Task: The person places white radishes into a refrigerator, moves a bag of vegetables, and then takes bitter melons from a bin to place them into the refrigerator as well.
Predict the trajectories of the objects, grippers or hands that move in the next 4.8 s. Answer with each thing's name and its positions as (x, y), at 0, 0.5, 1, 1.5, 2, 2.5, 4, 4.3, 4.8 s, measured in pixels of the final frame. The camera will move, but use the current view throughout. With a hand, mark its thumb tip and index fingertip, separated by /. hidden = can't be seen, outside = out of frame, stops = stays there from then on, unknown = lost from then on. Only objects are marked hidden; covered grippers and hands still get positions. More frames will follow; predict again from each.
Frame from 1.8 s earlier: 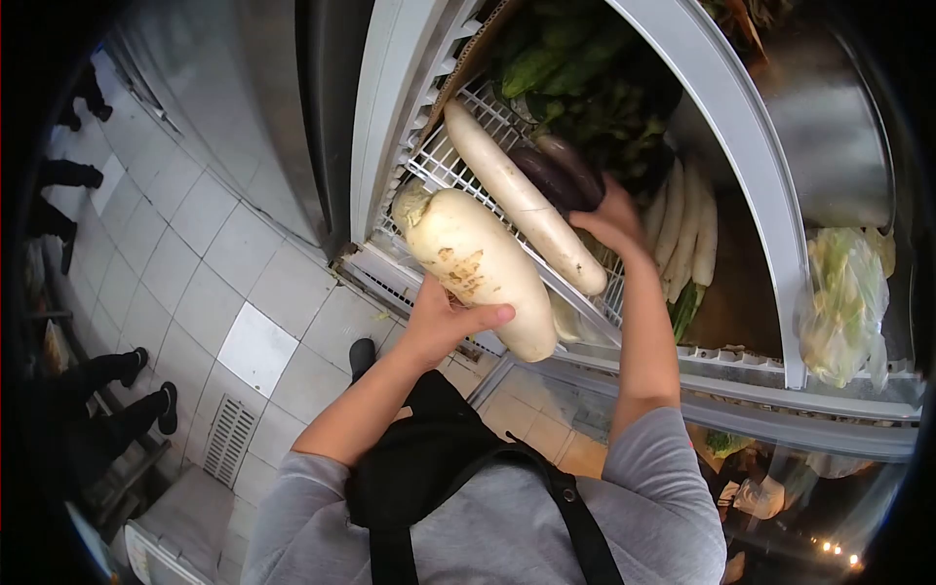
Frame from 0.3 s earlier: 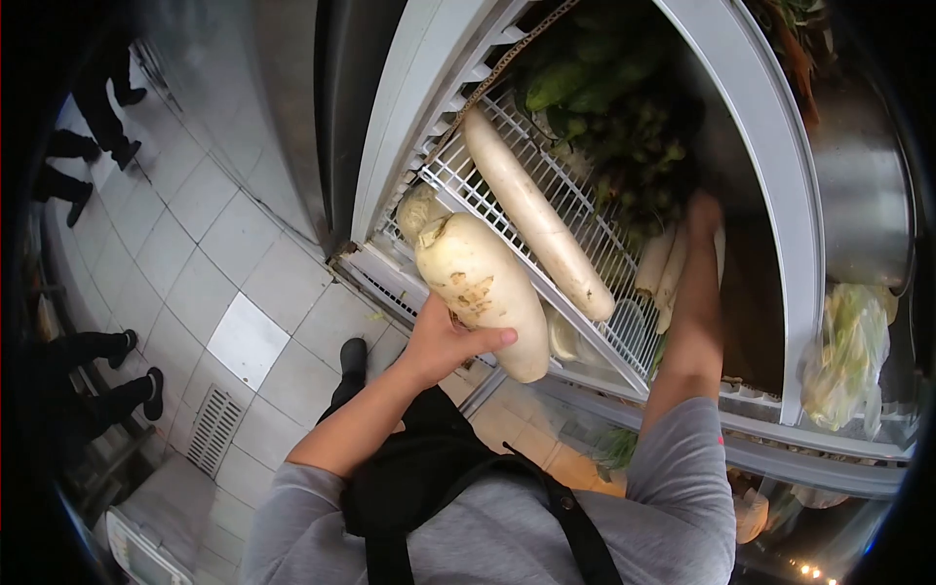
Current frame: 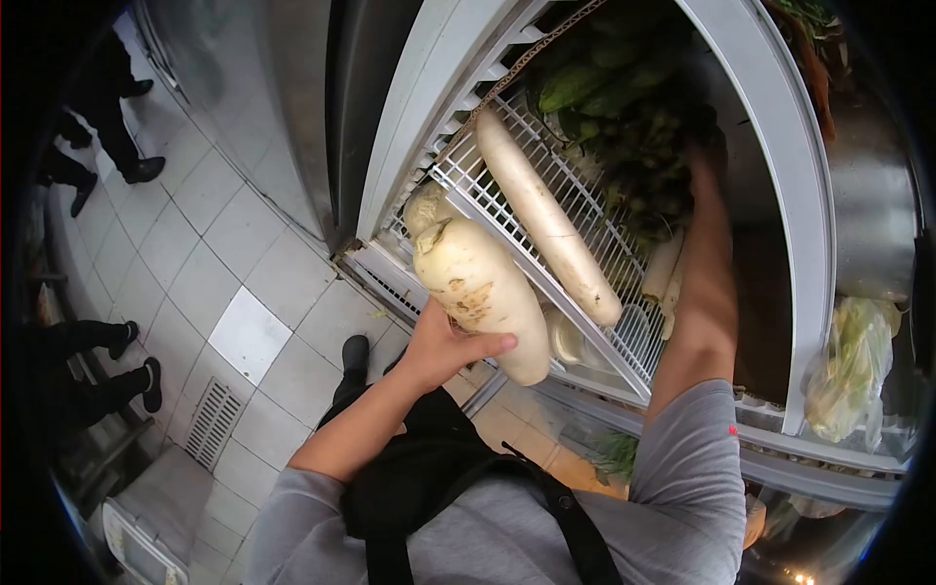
thick white radish: (481, 297) (471, 293) (465, 301) (456, 297) (476, 306) (472, 295) (643, 264) (616, 231) (615, 241)
left hand: (512, 339)/(492, 277) (502, 337)/(485, 278) (493, 344)/(474, 282) (484, 341)/(467, 283) (503, 348)/(486, 290) (499, 339)/(482, 281) (659, 310)/(645, 205) (625, 280)/(645, 237) (680, 336)/(694, 284)
right hand: (689, 133)/(708, 130) (695, 170)/(700, 169) (665, 86)/(691, 77) (724, 141)/(731, 142) (691, 128)/(700, 130) (707, 188)/(713, 188) (636, 341)/(690, 303) (640, 287)/(658, 265) (729, 301)/(732, 289)

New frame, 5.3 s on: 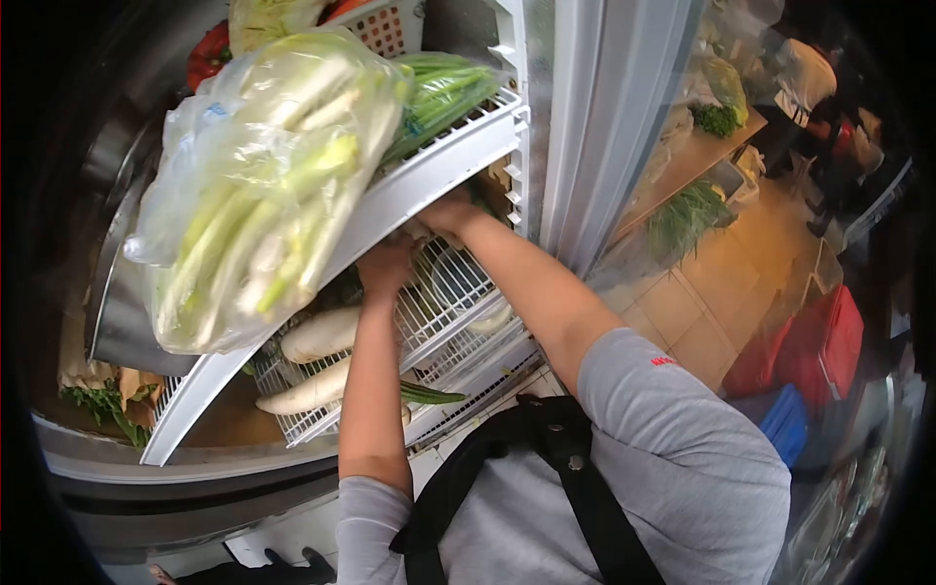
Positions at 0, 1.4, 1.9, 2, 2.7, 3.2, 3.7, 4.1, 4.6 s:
glass refrigerator door: (746, 285) (757, 357) (807, 353) (835, 401) (573, 549) (456, 458) (447, 384) (478, 358) hidden
left hand: (405, 234)/(392, 222) (579, 449)/(584, 401) (660, 516)/(666, 478) (670, 515)/(669, 480) (565, 556)/(559, 539) (539, 550)/(529, 538) (555, 484)/(546, 474) (573, 416)/(572, 403) (719, 205)/(713, 200)
right hand: (403, 196)/(414, 181) (657, 499)/(672, 511) (671, 534)/(684, 520) (690, 547)/(694, 528) (681, 558)/(679, 540) (692, 507)/(691, 489) (715, 412)/(715, 397) (708, 302)/(707, 289) (728, 252)/(734, 249)

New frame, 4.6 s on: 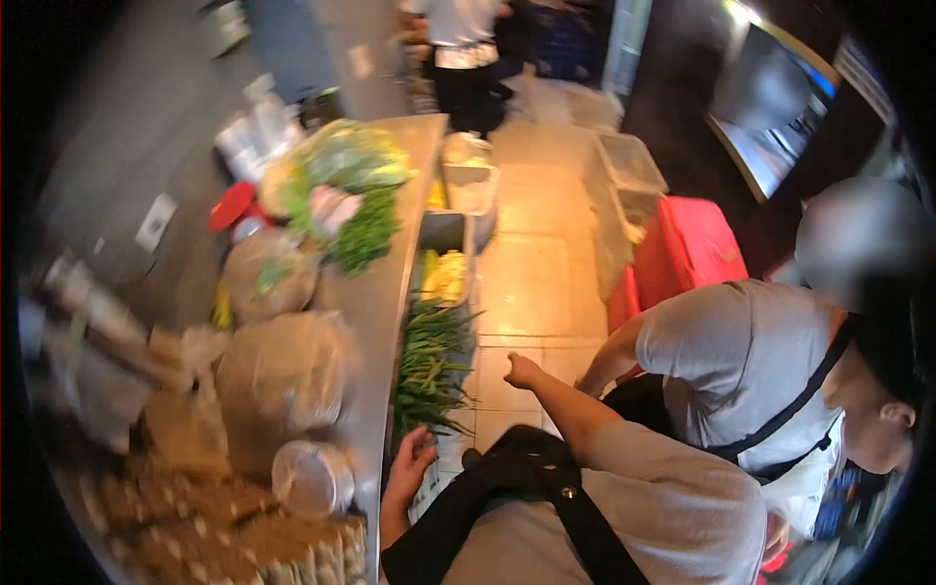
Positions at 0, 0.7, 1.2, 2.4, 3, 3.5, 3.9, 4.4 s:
yellow-green bag of vegetables: (347, 158) (347, 158) (347, 158) (347, 158) (348, 155) (388, 124) stops
left hand: (433, 450)/(424, 429) (483, 281)/(473, 273) (482, 233)/(472, 235) (558, 265)/(549, 283) (380, 141)/(365, 168) (433, 150)/(422, 158) (443, 180)/(424, 176) (471, 161)/(464, 159)
right hand: (504, 378)/(510, 356) (620, 316)/(627, 315) (626, 277)/(631, 280) (567, 158)/(564, 158) (520, 166)/(523, 167) (488, 158)/(488, 158) (477, 158)/(476, 159) (582, 191)/(587, 195)

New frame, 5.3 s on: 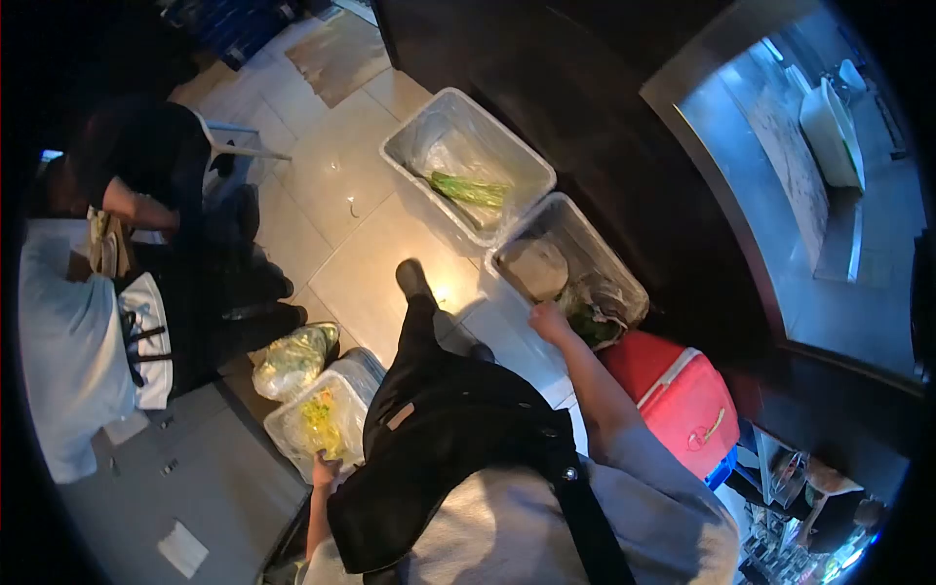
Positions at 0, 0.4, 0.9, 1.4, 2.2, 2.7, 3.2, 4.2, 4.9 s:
bunch of long green gourds: (468, 190) (468, 190) (468, 190) (458, 190) (471, 117) (720, 370) (712, 410) (713, 424) (705, 424)
thin green plastic wrapper: (471, 190) (471, 190) (471, 190) (463, 192) (468, 121) (714, 373) (716, 408) (719, 429) (716, 435)
left hand: (340, 462)/(324, 448) (339, 265)/(332, 249) (377, 244)/(371, 231) (368, 245)/(367, 237) (463, 159)/(470, 116) (674, 434)/(713, 408) (723, 382)/(736, 372) (720, 452)/(730, 446) (738, 448)/(735, 441)
right hand: (528, 320)/(534, 313) (473, 228)/(480, 224) (439, 178)/(434, 171) (445, 185)/(444, 183) (459, 128)/(484, 110) (712, 423)/(733, 414) (733, 439)/(755, 434) (720, 458)/(723, 457) (712, 447)/(725, 443)

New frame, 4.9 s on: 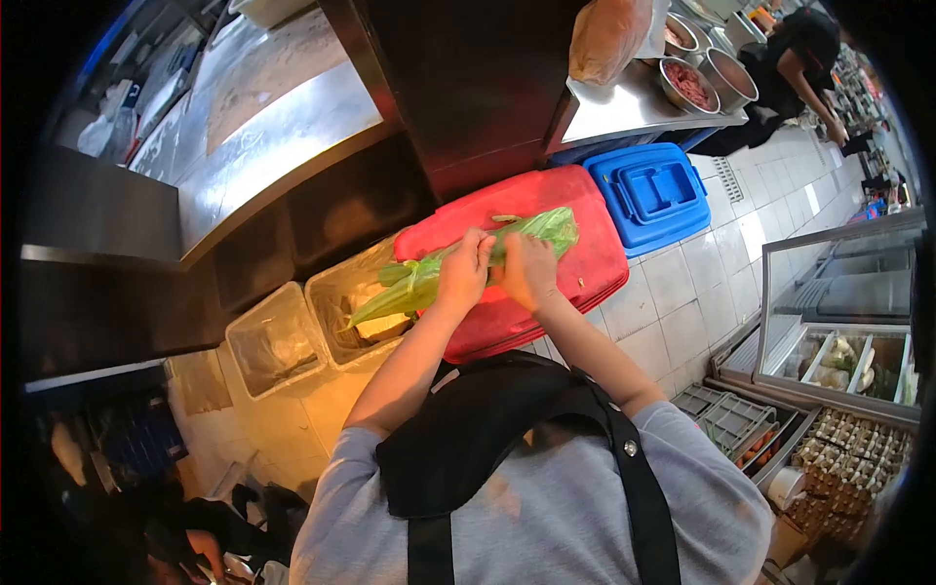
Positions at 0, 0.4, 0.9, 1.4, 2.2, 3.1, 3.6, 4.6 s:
bunch of long green gourds: (468, 266) (476, 267) (481, 276) (474, 279) (487, 276) (479, 269) (480, 267) (528, 277)
thin green plastic wrapper: (483, 257) (498, 258) (508, 266) (444, 282) (369, 285) (263, 326) (244, 355) hidden
left hand: (492, 239)/(484, 241) (436, 264)/(437, 244) (406, 292)/(380, 272) (349, 308)/(347, 287) (342, 289)/(327, 285) (255, 343)/(253, 345) (272, 340)/(249, 339) (488, 299)/(475, 259)
right hand: (502, 265)/(508, 241) (612, 233)/(629, 221) (633, 217)/(660, 201) (539, 289)/(529, 244) (527, 316)/(498, 256) (509, 312)/(476, 256) (508, 301)/(482, 257) (504, 303)/(511, 305)

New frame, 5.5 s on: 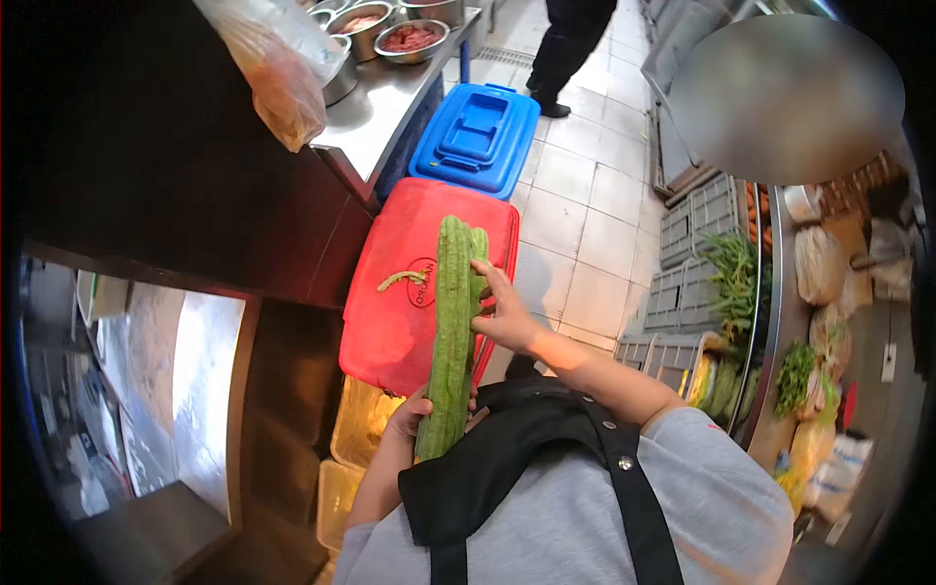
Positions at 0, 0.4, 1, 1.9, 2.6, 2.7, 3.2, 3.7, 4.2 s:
glass refrigerator door: (710, 56) (710, 56) (710, 56) (710, 56) (710, 56) (710, 56) (710, 56) (710, 56) (785, 92)
bunch of long green gourds: (453, 336) (506, 418) (637, 468) (689, 208) (645, 3) outside outside outside outside
small green plastic scrap: hidden (614, 320) (645, 551) hidden hidden hidden hidden hidden hidden
left hand: (428, 406)/(468, 383) (444, 469)/(491, 444) (596, 514)/(597, 485) (676, 283)/(672, 248) (669, 28)/(641, 20) (652, 19)/(626, 11) outside outside outside
right hand: (472, 315)/(472, 263) (642, 323)/(652, 319) (637, 559)/(641, 554) (677, 397)/(678, 390) (705, 259)/(705, 266) (707, 219)/(707, 226) (693, 111)/(693, 113) (703, 31)/(703, 29) (719, 26)/(724, 29)

